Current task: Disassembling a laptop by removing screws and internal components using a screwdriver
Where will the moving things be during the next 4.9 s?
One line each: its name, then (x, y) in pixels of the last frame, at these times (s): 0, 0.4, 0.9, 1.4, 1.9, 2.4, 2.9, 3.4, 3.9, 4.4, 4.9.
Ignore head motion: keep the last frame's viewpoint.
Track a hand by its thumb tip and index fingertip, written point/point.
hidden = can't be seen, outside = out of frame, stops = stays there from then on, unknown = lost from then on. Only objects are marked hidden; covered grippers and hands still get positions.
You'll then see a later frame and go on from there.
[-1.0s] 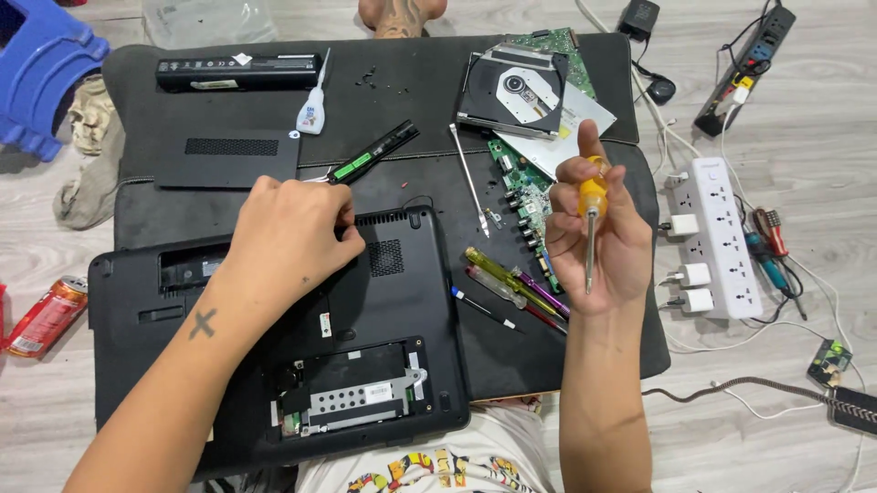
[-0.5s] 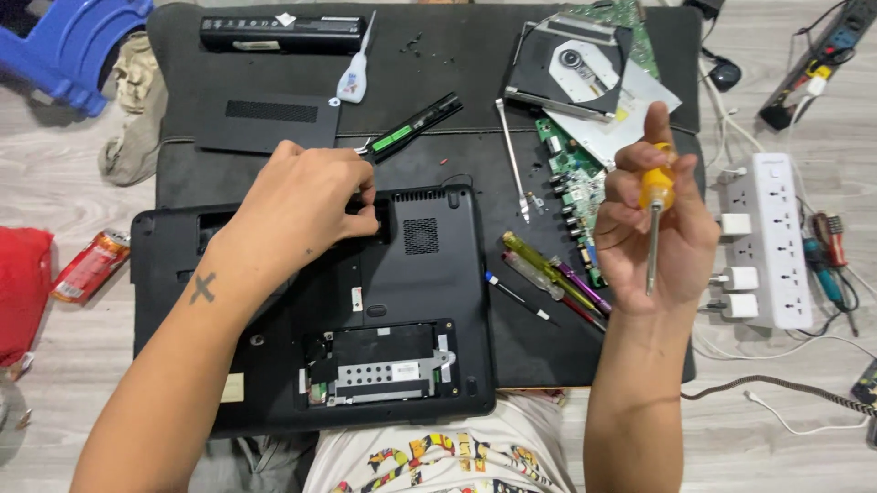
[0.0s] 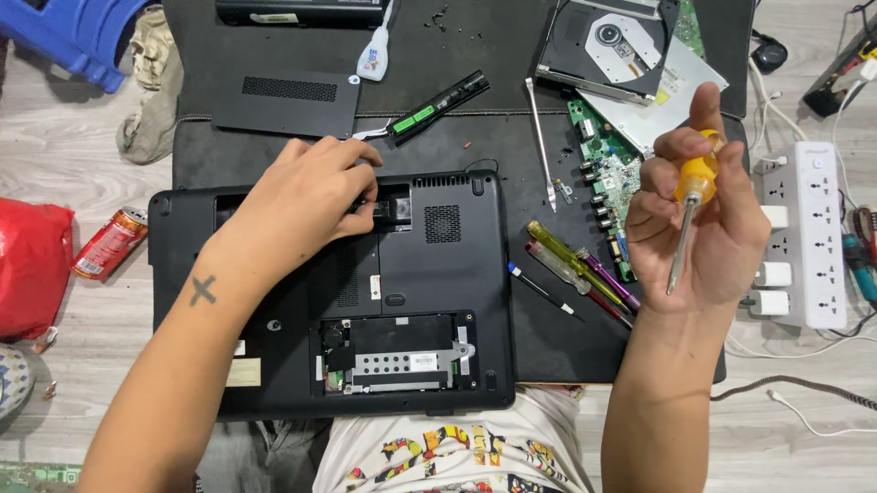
yellow-handled screwdriver: (693, 194) (686, 197) (588, 179) (408, 153) (401, 158) (393, 164) (376, 169) (364, 175) (377, 175) (380, 186) (439, 159)
left hand: (367, 212)/(358, 203) (375, 205)/(364, 205) (367, 211)/(364, 210) (366, 221)/(374, 212) (369, 221)/(379, 212) (368, 224)/(377, 213) (349, 205)/(359, 177) (376, 203)/(324, 118) (391, 206)/(326, 98) (406, 215)/(342, 102) (378, 213)/(380, 210)
right hand: (734, 150)/(710, 87) (725, 151)/(701, 90) (656, 148)/(671, 80) (398, 138)/(402, 76) (394, 138)/(399, 81) (382, 148)/(384, 93) (392, 164)/(349, 105) (349, 182)/(312, 154) (339, 193)/(331, 137) (340, 206)/(350, 124) (438, 110)/(450, 70)

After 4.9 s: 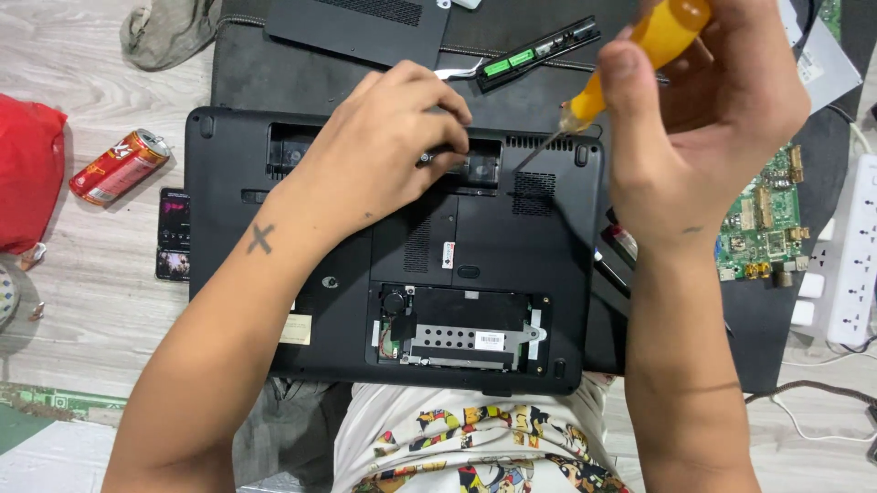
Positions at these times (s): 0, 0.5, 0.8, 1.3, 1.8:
yellow-handled screwdriver: (589, 103) (611, 95) (585, 110) (523, 157) (488, 164)
left hand: (449, 158)/(454, 154) (435, 167)/(443, 161) (453, 167)/(451, 161) (449, 159)/(453, 142) (428, 158)/(436, 145)
right hand: (608, 37)/outside (643, 27)/outside (601, 40)/outside (484, 139)/(471, 92) (474, 155)/(466, 116)

